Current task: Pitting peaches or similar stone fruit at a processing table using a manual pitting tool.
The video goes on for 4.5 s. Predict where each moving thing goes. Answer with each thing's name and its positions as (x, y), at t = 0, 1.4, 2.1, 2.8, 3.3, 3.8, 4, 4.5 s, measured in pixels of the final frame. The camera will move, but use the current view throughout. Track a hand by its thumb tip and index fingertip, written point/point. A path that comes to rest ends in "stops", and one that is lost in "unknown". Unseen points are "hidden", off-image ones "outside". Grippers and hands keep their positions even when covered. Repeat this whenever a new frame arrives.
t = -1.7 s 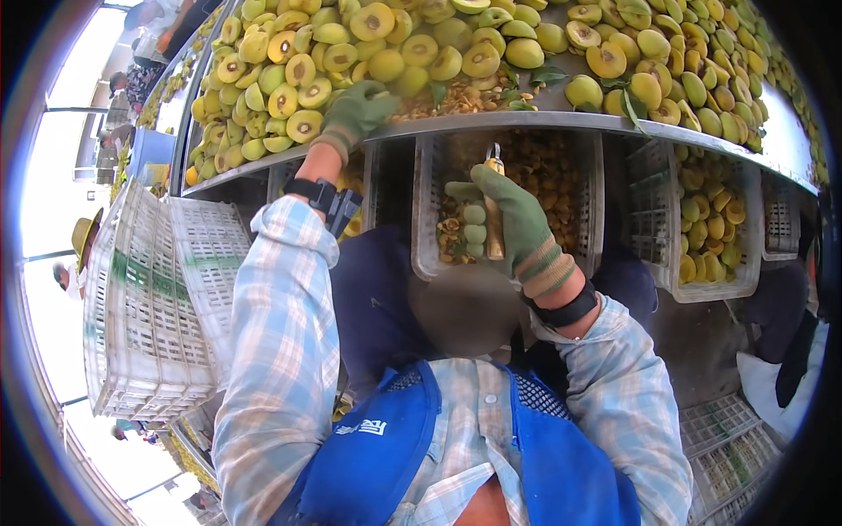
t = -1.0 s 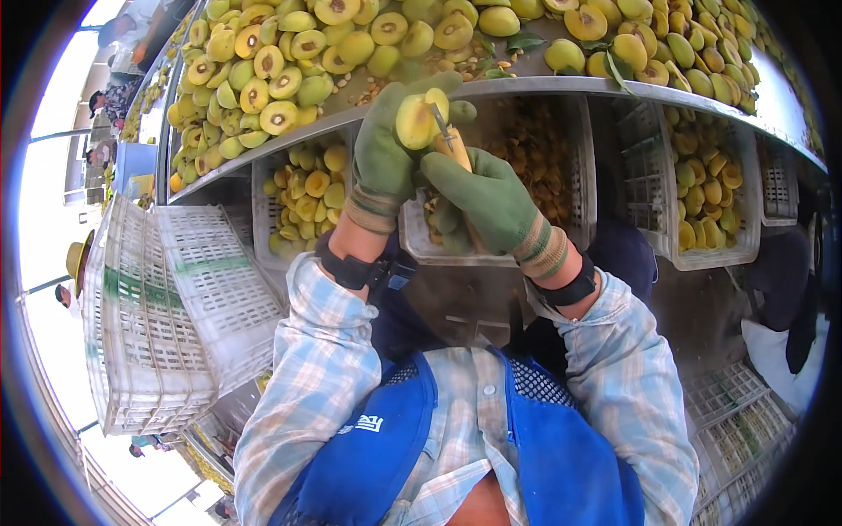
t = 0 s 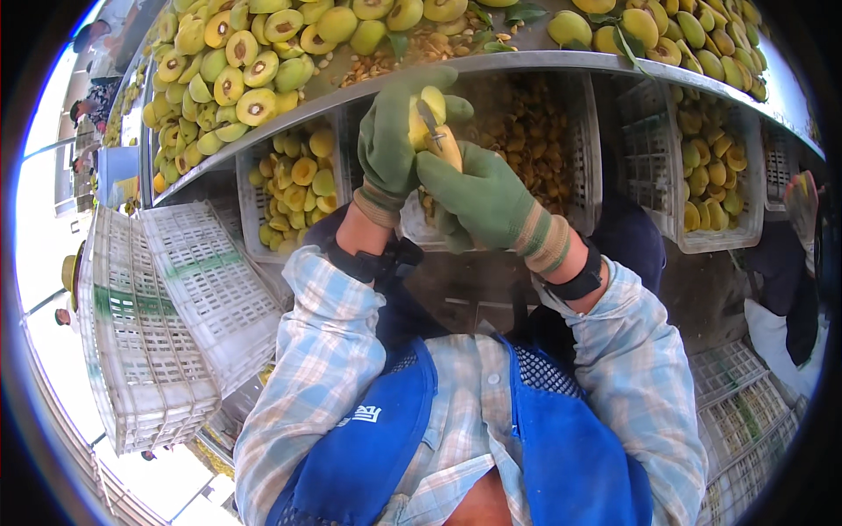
left hand: (421, 94)/(442, 80) (246, 148)/(225, 142) (298, 200)/(278, 192) (333, 132)/(319, 119) (266, 167)/(264, 159) (298, 167)/(293, 159) (289, 155)/(281, 145) (287, 160)/(286, 145)

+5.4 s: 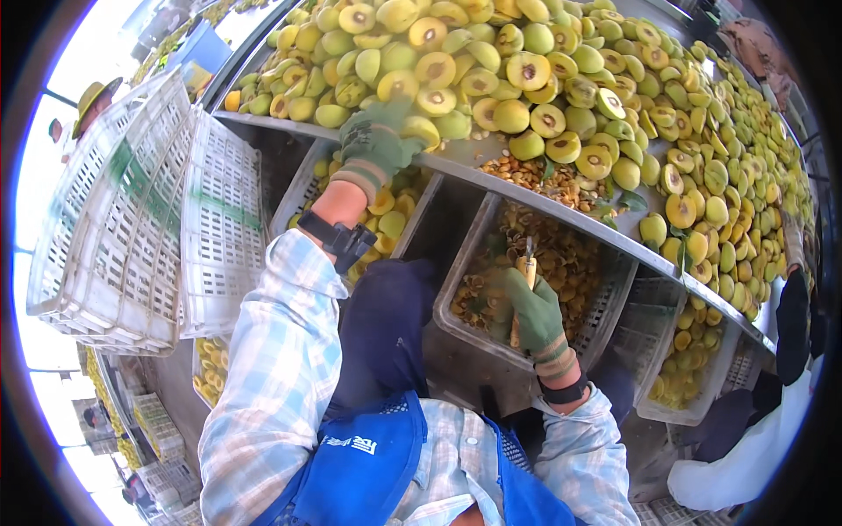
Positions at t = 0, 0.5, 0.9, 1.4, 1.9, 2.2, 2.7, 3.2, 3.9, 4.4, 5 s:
wooden-handled pitting tool: (526, 279) (535, 279) (544, 271) (598, 267) (545, 273) (570, 269) (571, 272) (542, 279) (531, 283) (528, 284) (552, 290)
yellow-green peach half: hidden hidden hidden (577, 251) (529, 238) (542, 245) (562, 255) (531, 246) (528, 255) (532, 256) (539, 259)
left hand: (417, 142)/(406, 106) (446, 79)/(421, 63) (469, 116)/(475, 92) (567, 245)/(580, 230) (524, 192)/(560, 214) (555, 240)/(568, 242) (555, 237)/(564, 234) (538, 199)/(557, 226) (538, 218)/(543, 243) (542, 216)/(548, 245) (551, 246)/(563, 237)
right hand: (513, 272)/(501, 281) (519, 272)/(509, 283) (528, 263)/(520, 272) (578, 255)/(564, 250) (526, 273)/(517, 282) (557, 257)/(536, 264) (555, 262)/(541, 262) (524, 278)/(517, 291) (512, 294)/(508, 307) (510, 291)/(511, 294) (535, 298)/(520, 317)

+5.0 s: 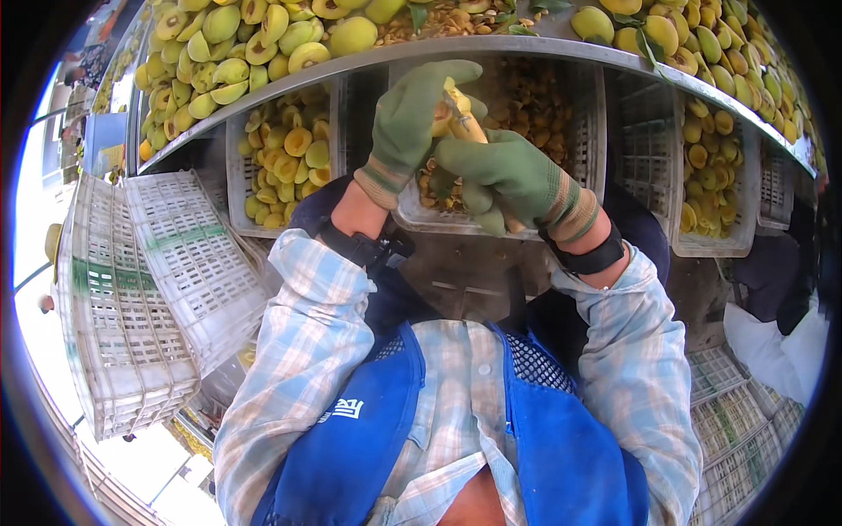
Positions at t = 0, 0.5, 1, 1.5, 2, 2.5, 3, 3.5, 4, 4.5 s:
wooden-handled pitting tool: (474, 138) (477, 139) (470, 143) (462, 154) (466, 157) (470, 161) (471, 145) (495, 136) (449, 150) (474, 136)
yellow-green peach half: (450, 110) (452, 108) (449, 113) (443, 113) (451, 117) (455, 118) (458, 100) (339, 104) hidden hidden
left hand: (453, 90)/(470, 73) (451, 77)/(481, 80) (430, 67)/(471, 72) (425, 65)/(483, 76) (437, 75)/(478, 79) (446, 75)/(483, 82) (430, 64)/(468, 60) (310, 85)/(341, 73) (280, 206)/(277, 206) (264, 30)/(252, 26)
right hand: (451, 157)/(453, 187) (452, 161)/(456, 186) (452, 164)/(457, 201) (436, 171)/(447, 200) (439, 178)/(446, 211) (445, 171)/(443, 212) (462, 141)/(432, 186) (480, 114)/(448, 146) (435, 134)/(414, 167) (458, 121)/(432, 154)

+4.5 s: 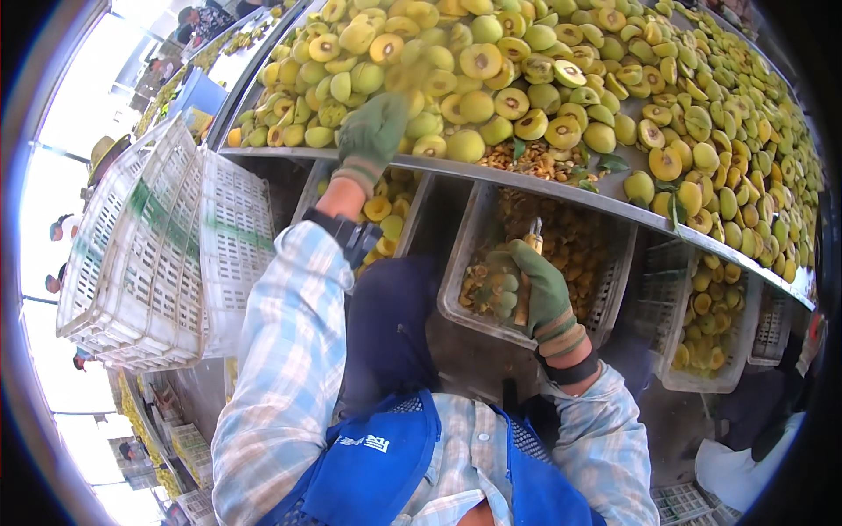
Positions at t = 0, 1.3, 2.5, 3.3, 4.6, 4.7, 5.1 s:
wooden-handled pitting tool: (530, 258) (544, 253) (551, 229) (530, 241) (529, 266) (523, 269) (512, 270)
yellow peach half: hidden hidden (530, 190) (527, 208) (357, 212) (345, 234) hidden
left hand: (402, 107)/(391, 97) (472, 60)/(448, 60) (526, 168)/(535, 160) (517, 176)/(534, 176) (356, 205)/(362, 194) (346, 224)/(348, 218) (359, 254)/(356, 251)
right hand: (523, 243)/(495, 262) (538, 237)/(506, 256) (530, 224)/(519, 235) (513, 234)/(508, 250) (508, 266)/(515, 280) (502, 272)/(511, 287) (491, 276)/(504, 290)

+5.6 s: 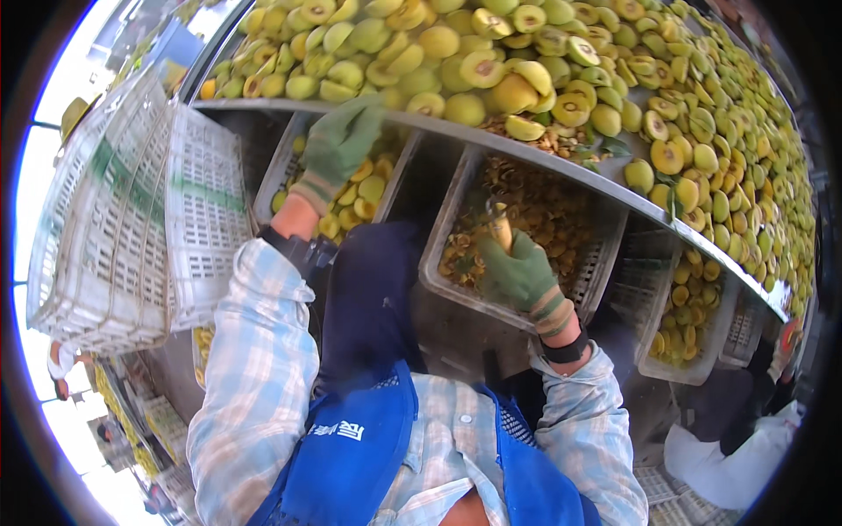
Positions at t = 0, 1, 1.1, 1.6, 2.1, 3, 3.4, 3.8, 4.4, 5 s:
wooden-handled pitting tool: (503, 237) (598, 211) (597, 221) (575, 209) (540, 218) (520, 225) stops
peach half with reddish center: (482, 70) (564, 204) (572, 209) (544, 200) (516, 192) (512, 193) (522, 194) (504, 190) (513, 192) (513, 191)
left hand: (368, 125)/(370, 108) (560, 222)/(587, 177) (567, 239)/(588, 207) (551, 195)/(560, 194) (504, 143)/(537, 152) (514, 154)/(536, 161) (517, 156)/(538, 156) (511, 149)/(532, 161) (516, 154)/(536, 158) (516, 152)/(537, 156)
right hand: (480, 244)/(489, 251) (578, 202)/(563, 192) (590, 209)/(573, 195) (571, 195)/(548, 184) (517, 207)/(505, 212) (498, 223)/(491, 233) (504, 222)/(491, 234) (497, 230)/(489, 244) (504, 219)/(494, 227) (499, 223)/(492, 237)

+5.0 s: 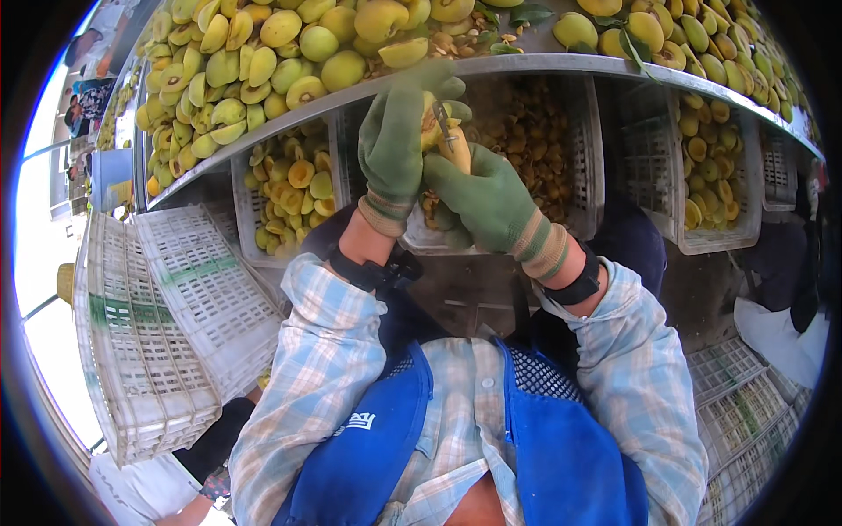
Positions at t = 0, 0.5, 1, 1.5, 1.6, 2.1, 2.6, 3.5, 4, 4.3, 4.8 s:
wooden-handled pitting tool: (457, 151) (450, 162) (459, 167) (461, 168) (456, 166) (480, 155) (458, 186) (446, 172) (458, 131) (491, 95) (458, 137)
peach half with reddish center: (432, 121) (432, 129) (436, 127) (443, 127) (442, 123) (389, 110) (289, 225) hidden hidden hidden hidden
yellow peach half with dark pit: hidden hidden hidden hidden hidden hidden hidden hidden (343, 72) (428, 103) (410, 99)
left hand: (396, 83)/(438, 70) (410, 85)/(451, 85) (424, 86)/(458, 92) (435, 88)/(465, 92) (432, 85)/(463, 88) (349, 82)/(386, 60) (274, 220)/(277, 215) (256, 79)/(235, 69) (344, 92)/(331, 56) (390, 86)/(408, 58) (361, 75)/(411, 51)
right hand: (428, 166)/(433, 181) (429, 180)/(432, 197) (438, 183)/(434, 215) (443, 187)/(436, 218) (445, 173)/(427, 216) (466, 149)/(433, 189) (437, 194)/(434, 204) (421, 179)/(427, 192) (426, 131)/(427, 150) (460, 97)/(441, 101) (426, 142)/(424, 165)

